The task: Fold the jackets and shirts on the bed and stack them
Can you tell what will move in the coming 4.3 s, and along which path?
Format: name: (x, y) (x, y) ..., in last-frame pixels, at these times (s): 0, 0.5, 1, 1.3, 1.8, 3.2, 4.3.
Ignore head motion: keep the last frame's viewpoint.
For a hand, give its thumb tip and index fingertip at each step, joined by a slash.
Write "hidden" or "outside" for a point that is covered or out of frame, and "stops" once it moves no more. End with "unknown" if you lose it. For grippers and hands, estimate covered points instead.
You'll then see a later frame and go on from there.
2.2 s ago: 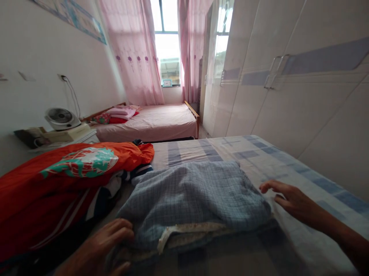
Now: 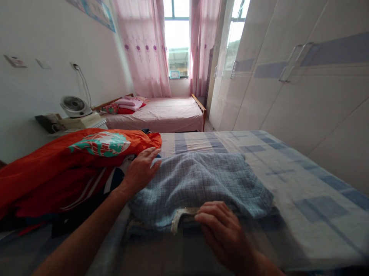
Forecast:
light blue shirt: (199, 190) (199, 184) (194, 188) (198, 192) (198, 180) (199, 191) (197, 195)
left hand: (160, 164)/(160, 154) (200, 208)/(202, 199) (234, 214)/(231, 197) (245, 226)/(247, 213) (213, 205)/(216, 198) (174, 170)/(172, 161) (144, 183)/(147, 187)
right hand: (206, 226)/(197, 224) (230, 198)/(223, 191) (260, 182)/(257, 174) (260, 180)/(257, 173) (251, 163)/(248, 165) (223, 162)/(223, 156) (188, 169)/(192, 157)

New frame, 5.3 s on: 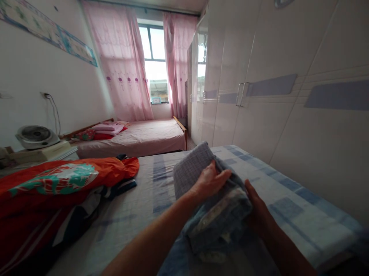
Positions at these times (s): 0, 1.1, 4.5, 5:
light blue shirt: (210, 199) (208, 203) (187, 150) (187, 150)
right hand: (241, 180)/(216, 185) (222, 186)/(226, 177) (191, 178)/(193, 177) unknown

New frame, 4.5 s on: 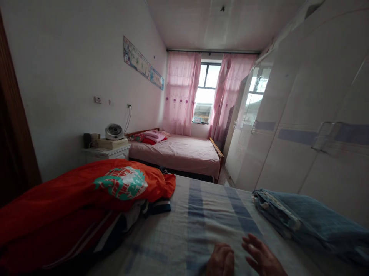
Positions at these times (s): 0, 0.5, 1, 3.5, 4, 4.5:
orange jacket: (95, 192) (95, 192) (95, 192) (222, 250) (217, 264) (207, 269)
left hand: (228, 253)/(237, 256) (232, 257)/(242, 261) (184, 214)/(188, 196) (182, 226)/(182, 228) (182, 230)/(181, 233) (179, 224)/(182, 217)

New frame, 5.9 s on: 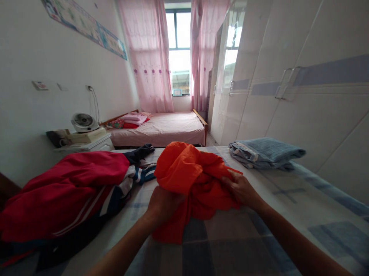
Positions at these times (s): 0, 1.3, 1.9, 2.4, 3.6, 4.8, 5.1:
orange jacket: (190, 184) (196, 186) (196, 192) (201, 188) (196, 201) (204, 206) (207, 206)
left hand: (186, 193)/(182, 185) (156, 137)/(157, 135) (168, 222)/(169, 206) (138, 203)/(138, 206) (180, 185)/(185, 185) (194, 211)/(203, 200) (201, 207)/(205, 206)
right hand: (222, 176)/(217, 174) (240, 142)/(237, 141) (220, 198)/(215, 202) (271, 190)/(268, 191) (223, 183)/(213, 181) (238, 177)/(234, 175) (242, 176)/(238, 176)

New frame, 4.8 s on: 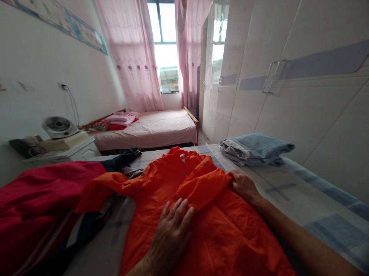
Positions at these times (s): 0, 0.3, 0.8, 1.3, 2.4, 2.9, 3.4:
orange jacket: (196, 215) (199, 215) (194, 205) (184, 200) (182, 204) (181, 205) (187, 206)
left hand: (184, 224)/(193, 209) (191, 220)/(196, 217) (214, 237)/(214, 206) (215, 246)/(213, 211) (123, 175)/(123, 174) (111, 188)/(97, 174) (183, 267)/(192, 228)
right hand: (230, 178)/(226, 176) (234, 177)/(230, 177) (211, 161)/(207, 162) (198, 168)/(197, 160) (198, 178)/(197, 170) stops

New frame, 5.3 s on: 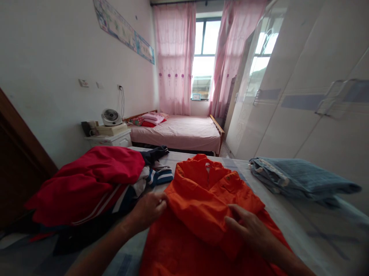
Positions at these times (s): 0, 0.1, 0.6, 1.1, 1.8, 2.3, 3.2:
orange jacket: (208, 219) (205, 218) (202, 207) (201, 211) (217, 236) (216, 237) (216, 232)
left hand: (165, 205)/(170, 207) (162, 197)/(169, 190) (175, 206)/(174, 187) (175, 205)/(170, 186) (191, 237)/(198, 237) (202, 222)/(205, 225) (203, 255)/(207, 226)
right hand: (227, 213)/(225, 212) (220, 197)/(218, 193) (177, 167)/(180, 169) (189, 161)/(190, 165) (220, 197)/(222, 205) (217, 176)/(216, 181) (237, 223)/(239, 234)

